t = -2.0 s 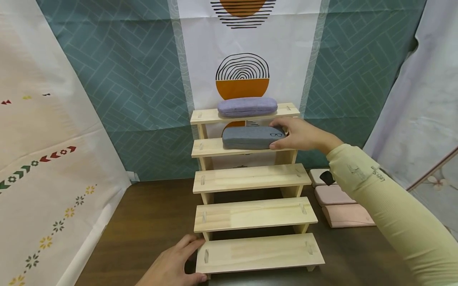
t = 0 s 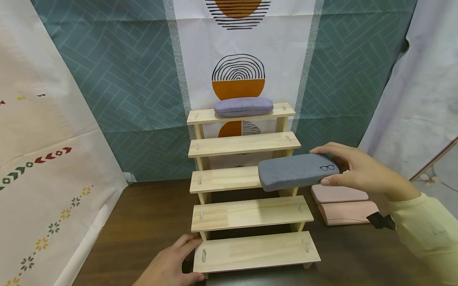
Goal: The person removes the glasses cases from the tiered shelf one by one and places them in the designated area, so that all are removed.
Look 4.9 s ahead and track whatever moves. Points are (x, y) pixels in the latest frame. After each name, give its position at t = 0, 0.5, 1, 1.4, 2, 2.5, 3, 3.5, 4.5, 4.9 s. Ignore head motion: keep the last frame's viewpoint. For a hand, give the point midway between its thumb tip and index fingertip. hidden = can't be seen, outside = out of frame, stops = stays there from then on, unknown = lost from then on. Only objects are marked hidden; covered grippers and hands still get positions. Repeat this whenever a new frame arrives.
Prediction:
gray glasses case: (298, 171) (311, 180) (324, 184) (339, 188) (357, 201) (363, 216) (367, 229) (367, 233) stops
right hand: (314, 168) (327, 177) (339, 185) (355, 189) (373, 201) (377, 212) (381, 225) (380, 229) stops

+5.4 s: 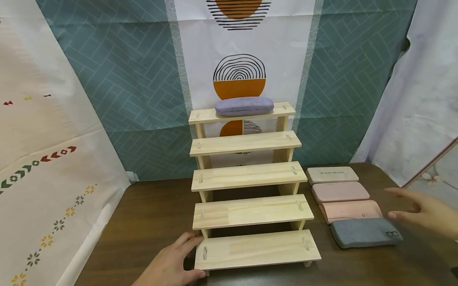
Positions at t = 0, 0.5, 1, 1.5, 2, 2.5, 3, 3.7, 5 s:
purple glasses case: (244, 106) (244, 106) (244, 106) (244, 106) (244, 106) (244, 106) (244, 106) (244, 106) (257, 109)
right hand: (385, 201) (382, 181) (369, 165) (349, 145) (327, 131) (306, 114) (280, 105) (258, 102) (270, 109)

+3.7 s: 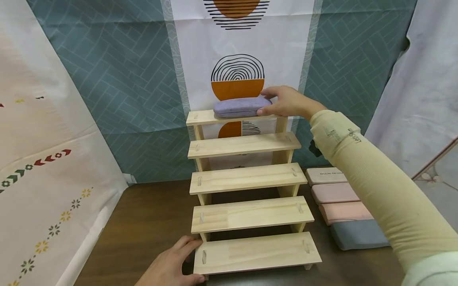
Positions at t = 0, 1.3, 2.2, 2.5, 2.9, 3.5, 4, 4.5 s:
purple glasses case: (243, 107) (256, 110) (283, 127) (292, 136) (303, 143) (317, 157) (324, 170) (336, 177)
right hand: (257, 102) (269, 110) (299, 125) (308, 133) (318, 140) (332, 156) (339, 169) (352, 176)

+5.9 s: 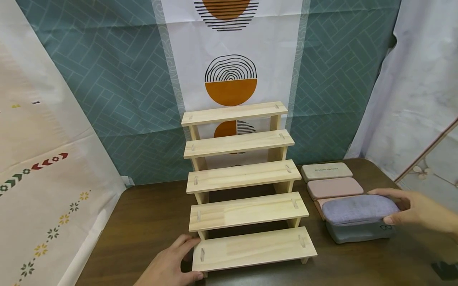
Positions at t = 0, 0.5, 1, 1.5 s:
purple glasses case: (361, 210) (375, 236) (379, 251) (377, 252)
right hand: (375, 204) (389, 226) (393, 239) (391, 241)

